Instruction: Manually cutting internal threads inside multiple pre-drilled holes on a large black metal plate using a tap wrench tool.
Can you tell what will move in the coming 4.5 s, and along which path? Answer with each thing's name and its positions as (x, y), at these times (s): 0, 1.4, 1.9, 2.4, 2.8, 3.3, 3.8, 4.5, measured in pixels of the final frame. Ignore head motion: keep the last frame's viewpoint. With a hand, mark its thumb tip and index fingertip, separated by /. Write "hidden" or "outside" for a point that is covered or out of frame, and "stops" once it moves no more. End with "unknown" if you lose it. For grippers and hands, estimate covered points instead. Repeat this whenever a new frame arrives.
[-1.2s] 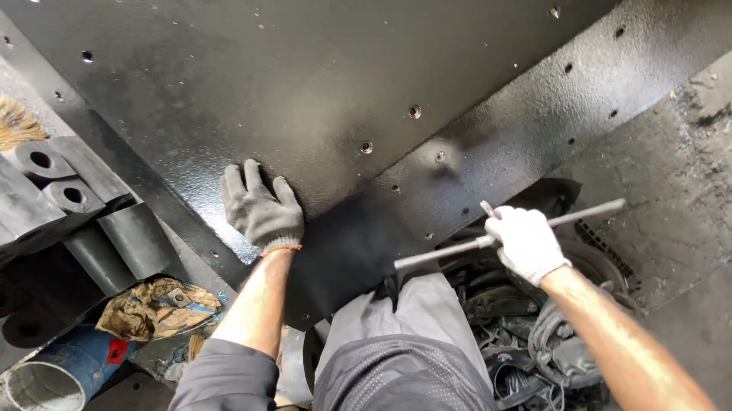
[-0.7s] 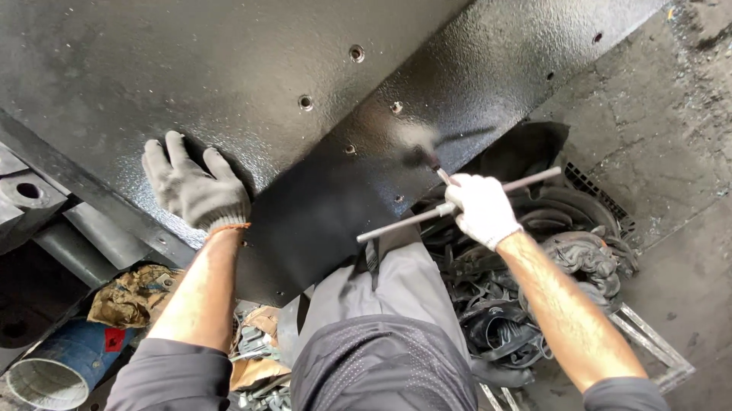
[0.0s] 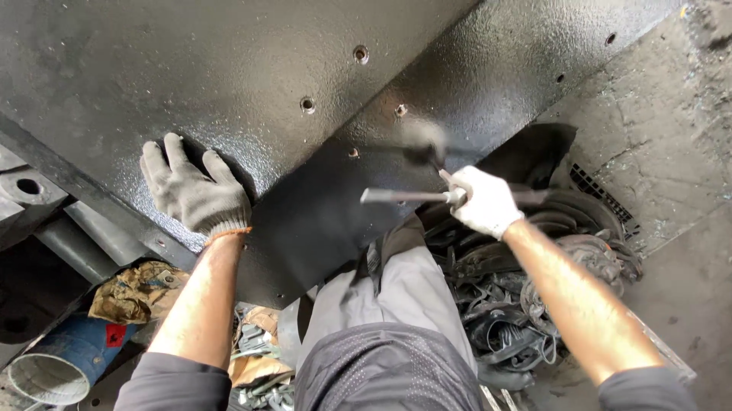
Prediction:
metal T-handle tap wrench with tap: (459, 196) (471, 181) (467, 194) (474, 190) (468, 197) (471, 176) (463, 196) (468, 197)
left hand: (210, 154)/(174, 135) (216, 159)/(188, 146) (210, 152)/(178, 137) (216, 156)/(187, 139) (216, 156)/(190, 142) (214, 156)/(183, 140) (219, 157)/(191, 145) (209, 148)/(177, 133)
right hand: (452, 198)/(455, 192) (448, 183)/(448, 174) (514, 180)/(515, 162) (411, 146)/(387, 138) (502, 203)/(481, 228) (414, 144)/(418, 147) (431, 222)/(413, 251) (378, 241)/(381, 243)

